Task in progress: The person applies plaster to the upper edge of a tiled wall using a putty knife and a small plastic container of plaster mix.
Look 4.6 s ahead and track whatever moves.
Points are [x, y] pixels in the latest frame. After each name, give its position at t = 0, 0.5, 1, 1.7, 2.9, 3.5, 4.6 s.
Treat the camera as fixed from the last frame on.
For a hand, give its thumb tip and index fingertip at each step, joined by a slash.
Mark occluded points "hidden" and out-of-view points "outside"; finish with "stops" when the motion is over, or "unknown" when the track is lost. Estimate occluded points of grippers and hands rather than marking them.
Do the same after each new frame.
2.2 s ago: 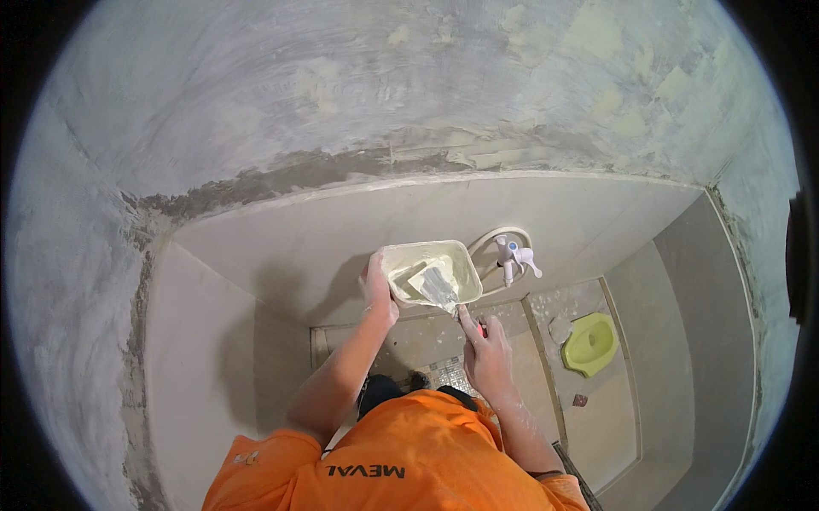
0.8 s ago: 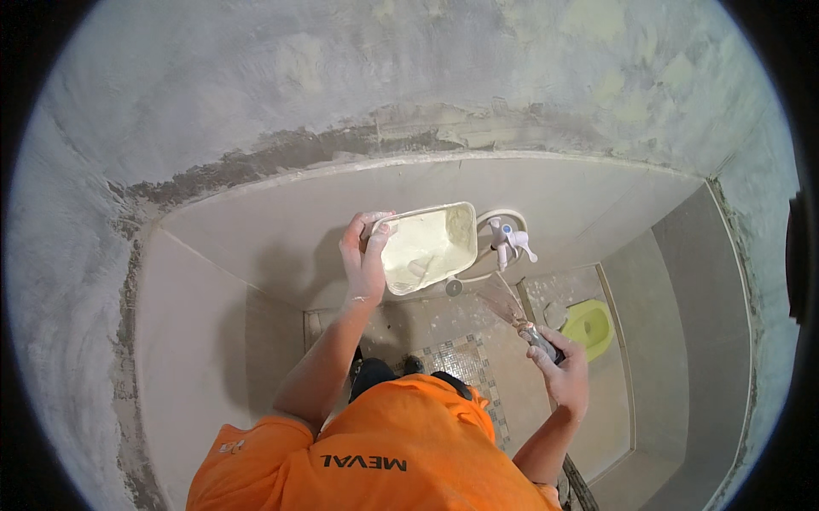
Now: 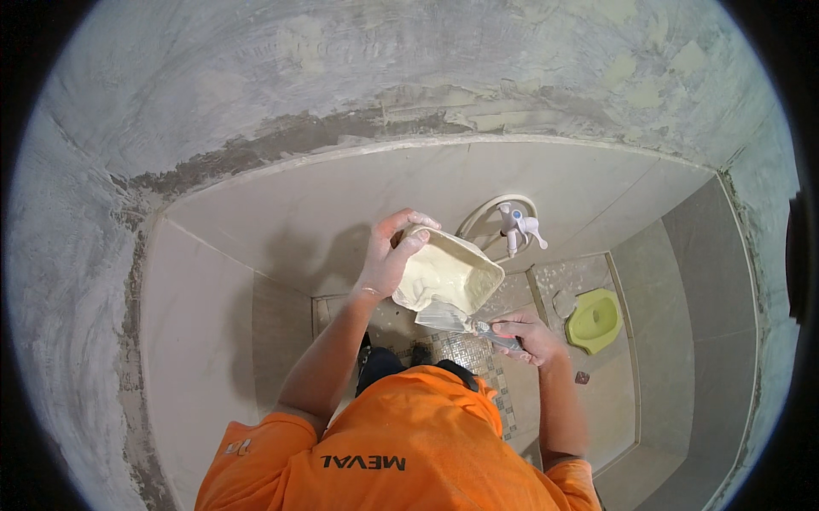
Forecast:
cream plastic plaster container: [445, 272] [412, 249] [325, 240] [225, 263] [228, 277] [234, 280] [236, 285]
putty knife with red-grey handle: [471, 327] [453, 293] [377, 221] [212, 187] [280, 177] [250, 193] [272, 183]
left hand: [420, 238]/[432, 231] [362, 221]/[373, 221] [266, 239]/[283, 228] [189, 273]/[201, 267] [192, 281]/[207, 273] [198, 281]/[211, 275] [200, 283]/[217, 275]
right hand: [497, 326]/[489, 331] [477, 311]/[457, 306] [386, 247]/[380, 229] [218, 196]/[228, 179] [271, 184]/[293, 182] [253, 204]/[274, 198] [254, 212]/[273, 205]

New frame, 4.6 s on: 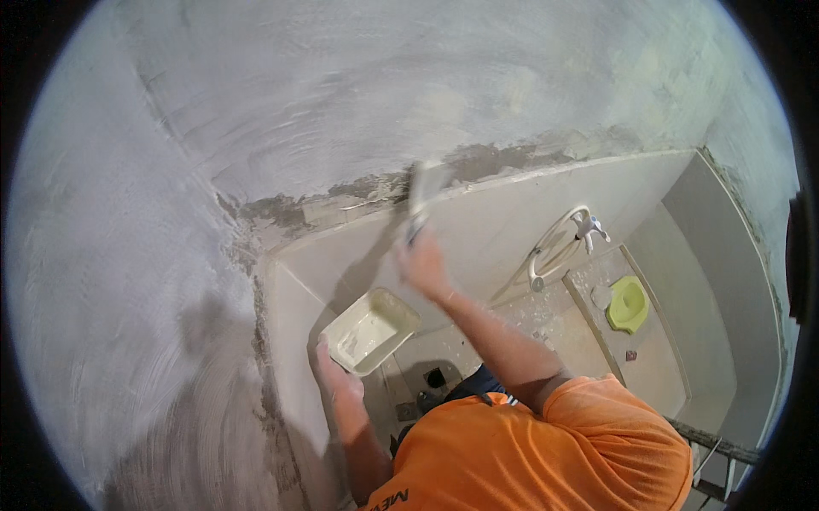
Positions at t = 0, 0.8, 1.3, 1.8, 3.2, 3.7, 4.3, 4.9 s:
cream plastic plaster container: [369, 331] [378, 323] [384, 318] [387, 313] [376, 327] [375, 322] [390, 310] [417, 313]
putty knife with red-grey handle: [417, 215] [520, 198] [478, 217] [458, 234] [444, 317] [405, 338] [453, 328] [470, 272]
left hand: [322, 336]/[335, 325] [328, 329]/[341, 318] [336, 320]/[349, 310] [339, 317]/[352, 308] [347, 340]/[340, 326] [346, 342]/[336, 324] [347, 310]/[349, 302] [348, 306]/[383, 292]
right hand: [402, 245]/[414, 237] [520, 224]/[519, 215] [491, 240]/[494, 235] [462, 258]/[465, 253] [466, 330]/[461, 320] [437, 360]/[418, 337] [483, 327]/[466, 318] [495, 287]/[473, 290]

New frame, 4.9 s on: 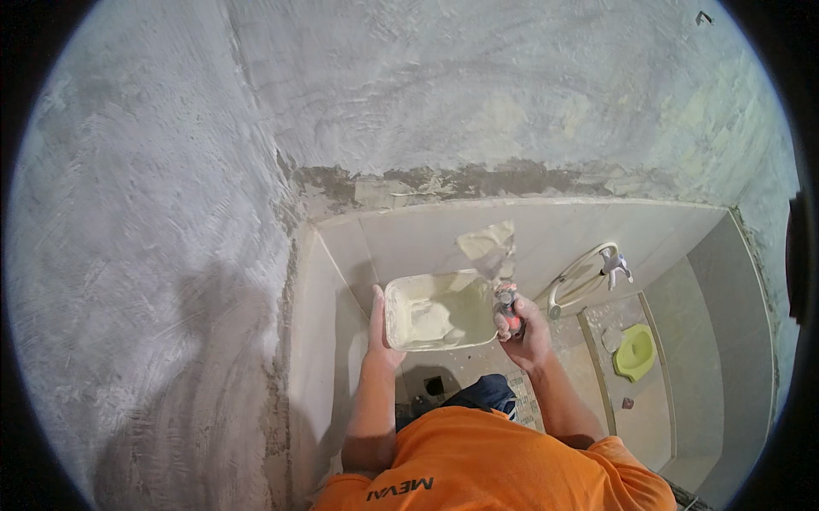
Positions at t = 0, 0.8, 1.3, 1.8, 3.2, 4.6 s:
cream plastic plaster container: [439, 310] [380, 287] [368, 300] [360, 282] [373, 283] [376, 286]
putty knife with red-grey handle: [500, 278] [423, 227] [356, 196] [407, 199] [410, 216] [413, 295]
left hand: [375, 290]/[411, 284] [338, 300]/[358, 273] [332, 310]/[349, 286] [330, 290]/[350, 267] [340, 286]/[361, 267] [325, 289]/[356, 270]
right hand: [522, 296]/[499, 296] [445, 248]/[433, 240] [375, 205]/[384, 195] [418, 207]/[441, 210] [417, 225]/[435, 231] [439, 305]/[440, 294]

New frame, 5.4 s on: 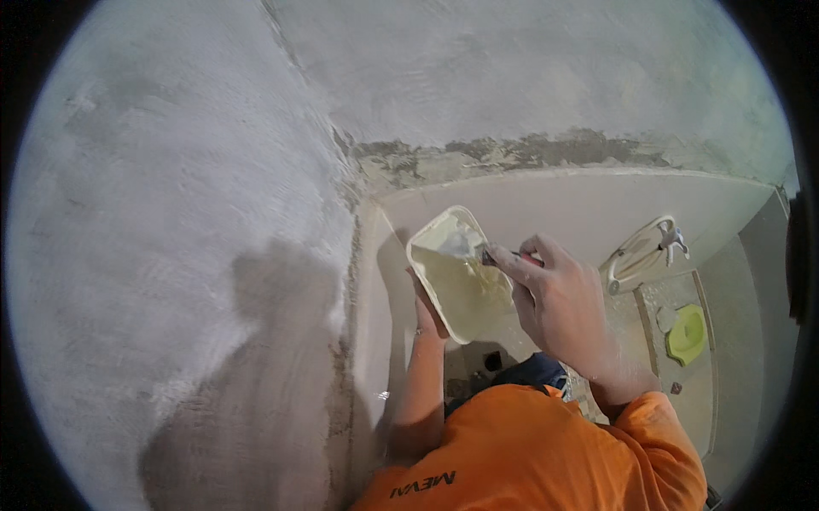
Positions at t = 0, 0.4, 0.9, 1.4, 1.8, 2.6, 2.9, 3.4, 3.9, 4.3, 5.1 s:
cream plastic plaster container: [461, 275] [485, 271] [486, 269] [473, 273] [473, 281] [467, 272] [465, 260] [459, 275] [454, 281] [465, 282] [453, 278]
putty knife with red-grey handle: [479, 252] [510, 260] [506, 260] [497, 262] [498, 258] [509, 267] [481, 275] [482, 283] [491, 308] [490, 281] [479, 254]
left hand: [406, 268]/[439, 251] [437, 261]/[469, 239] [436, 261]/[468, 242] [423, 263]/[456, 244] [424, 267]/[461, 250] [417, 272]/[441, 249] [418, 278]/[434, 249] [420, 275]/[445, 253] [412, 277]/[439, 258] [420, 272]/[447, 255] [402, 273]/[430, 257]
right hand: [528, 284]/[502, 249] [554, 296]/[533, 262] [537, 293]/[520, 261] [539, 287]/[513, 261] [545, 281]/[520, 255] [532, 297]/[531, 272] [500, 305]/[507, 281] [522, 301]/[506, 275] [531, 321]/[505, 300] [530, 301]/[505, 276] [498, 262]/[502, 243]

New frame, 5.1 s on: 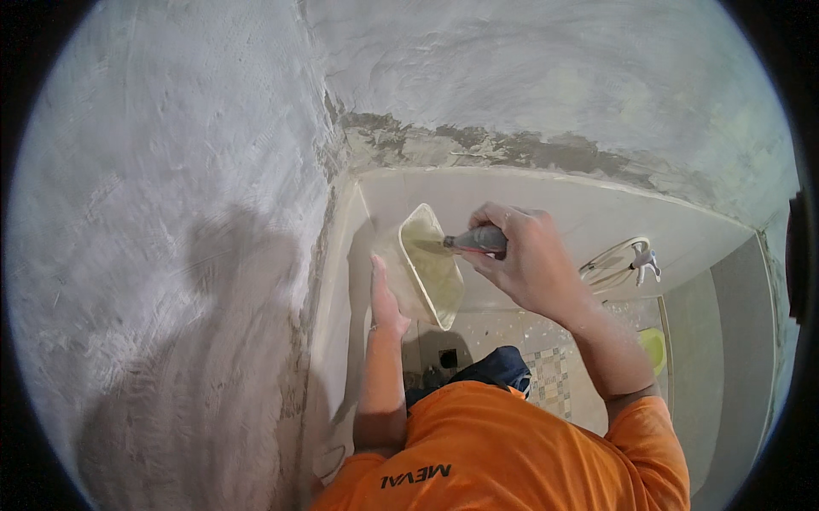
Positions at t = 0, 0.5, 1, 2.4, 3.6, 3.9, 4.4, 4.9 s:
cream plastic plaster container: [420, 267] [432, 285] [438, 274] [438, 282] [426, 267] [414, 277] stops
putty knife with red-grey handle: [454, 241] [425, 231] [450, 227] [461, 273] [489, 300] [448, 220] [436, 158] [491, 188]
left hand: [368, 255]/[399, 243] [381, 256]/[411, 248] [387, 252]/[418, 239] [376, 260]/[414, 243] [378, 253]/[411, 241] [360, 260]/[396, 244] [354, 271]/[391, 253] [354, 269]/[387, 252]
right hand: [474, 251]/[479, 233] [427, 237]/[427, 215] [447, 242]/[458, 223] [481, 306]/[478, 281] [515, 324]/[493, 313] [477, 244]/[469, 236] [457, 172]/[472, 167] [499, 218]/[496, 213]

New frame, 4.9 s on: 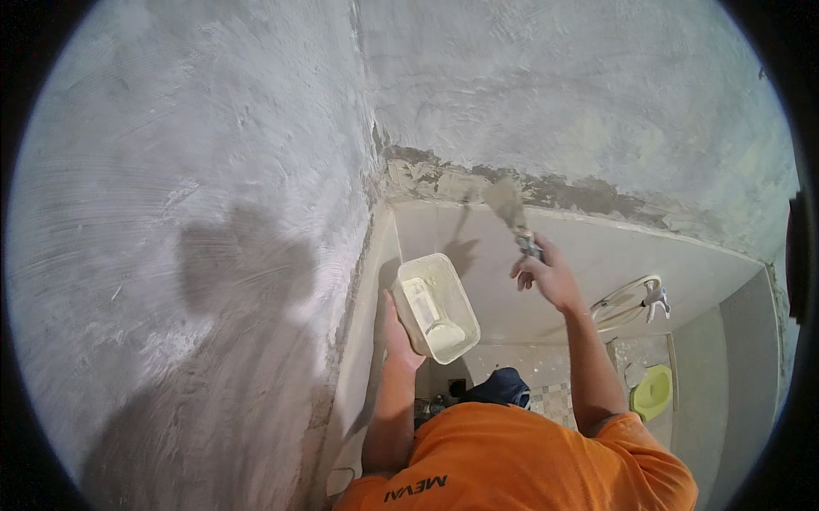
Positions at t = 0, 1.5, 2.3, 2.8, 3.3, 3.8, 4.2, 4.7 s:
cream plastic plaster container: [435, 308] [441, 317] [450, 318] [477, 294] [515, 308] [463, 337] [450, 325] [536, 321]
putty knife with red-grey handle: [518, 226] [605, 242] [585, 252] [603, 215] [651, 255] [563, 223] [584, 203] [694, 274]
left hand: [384, 293]/[415, 280] [394, 300]/[423, 288] [407, 300]/[433, 289] [436, 275]/[458, 264] [471, 295]/[491, 279] [418, 345]/[427, 317] [402, 335]/[416, 306] [494, 314]/[515, 293]
right hand: [524, 255]/[521, 250] [605, 254]/[613, 280] [585, 260]/[592, 284] [610, 221]/[622, 240] [652, 271]/[647, 283] [578, 233]/[581, 232] [599, 215]/[609, 225] [690, 285]/[688, 301]

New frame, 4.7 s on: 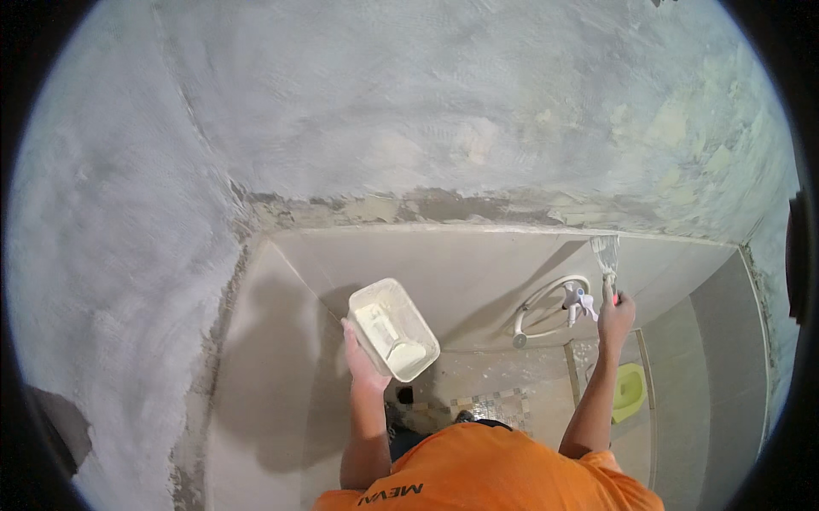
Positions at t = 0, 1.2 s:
cream plastic plaster container: [393, 330] [497, 361]
putty knife with red-grey handle: [609, 272] [533, 371]
left hand: [344, 323]/[372, 304] [463, 330]/[479, 330]
right hand: [602, 285]/[605, 303] [544, 388]/[544, 367]

